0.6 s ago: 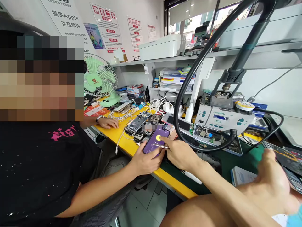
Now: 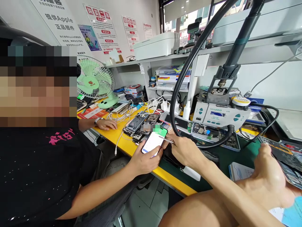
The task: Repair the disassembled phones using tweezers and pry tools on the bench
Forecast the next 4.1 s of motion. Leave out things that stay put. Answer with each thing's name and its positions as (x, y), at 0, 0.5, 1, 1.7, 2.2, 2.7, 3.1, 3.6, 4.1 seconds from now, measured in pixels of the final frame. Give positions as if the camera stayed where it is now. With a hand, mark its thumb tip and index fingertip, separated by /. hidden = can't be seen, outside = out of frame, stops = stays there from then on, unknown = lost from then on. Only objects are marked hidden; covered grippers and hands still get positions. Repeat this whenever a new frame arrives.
disassembled phone: (284, 160) (279, 154) (269, 145) hidden hidden hidden (265, 147) (256, 144) (265, 144)
long silver metal pry tool: (167, 140) (165, 143) (161, 149) (157, 169) (155, 171) (157, 168) (165, 142) (155, 134) (172, 132)
left hand: (146, 141)/(157, 146) (145, 140)/(158, 145) (147, 141)/(162, 146) (144, 147)/(158, 156) unknown
right hand: (175, 144)/(168, 141) (171, 148)/(163, 145) (169, 152)/(158, 145) (169, 165)/(154, 160) (166, 166)/(155, 161) (170, 163)/(158, 158) (172, 143)/(168, 136) (163, 136)/(157, 129) (175, 136)/(168, 131)

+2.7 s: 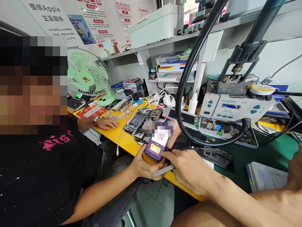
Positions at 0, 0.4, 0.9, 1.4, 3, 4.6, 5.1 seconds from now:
disassembled phone: hidden (299, 145) (287, 142) (298, 142) outside outside outside
long silver metal pry tool: (163, 170) (170, 141) (159, 132) (178, 129) (175, 132) hidden (173, 140)
right hand: (178, 165)/(164, 159) (178, 142)/(174, 134) (168, 134)/(160, 126) (182, 134)/(172, 128) (176, 138)/(171, 140) unknown

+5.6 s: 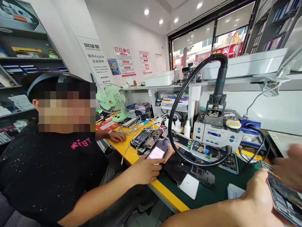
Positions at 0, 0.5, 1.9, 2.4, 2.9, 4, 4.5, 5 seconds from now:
disassembled phone: (285, 195) (289, 190) (290, 188) (298, 192) (287, 184) (283, 188) stops
long silver metal pry tool: (251, 183) hidden hidden hidden outside outside outside outside
left hand: (153, 153)/(165, 161) (284, 171)/outside (245, 161)/outside (277, 171)/outside (245, 148)/(269, 158) (265, 172)/(301, 187) (264, 174)/(298, 186) (261, 173)/(294, 184)

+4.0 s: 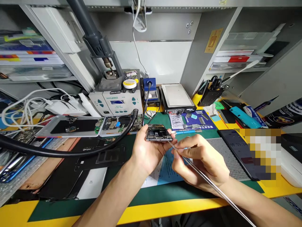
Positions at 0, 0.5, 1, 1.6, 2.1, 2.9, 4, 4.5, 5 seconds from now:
long silver metal pry tool: (210, 183) (209, 183) (216, 180) (214, 177) (214, 177) (214, 173) hidden hidden (191, 162)
right hand: (177, 157)/(181, 160) (175, 156)/(180, 159) (176, 155)/(183, 157) (175, 152)/(182, 154) (175, 150)/(181, 156) (176, 149)/(180, 154) unknown

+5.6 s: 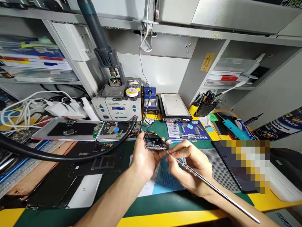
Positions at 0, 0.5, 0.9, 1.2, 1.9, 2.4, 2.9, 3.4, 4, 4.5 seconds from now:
long silver metal pry tool: (208, 183) (209, 184) (210, 186) (208, 184) (209, 185) (209, 184) (210, 183) (210, 182) (215, 152) hidden

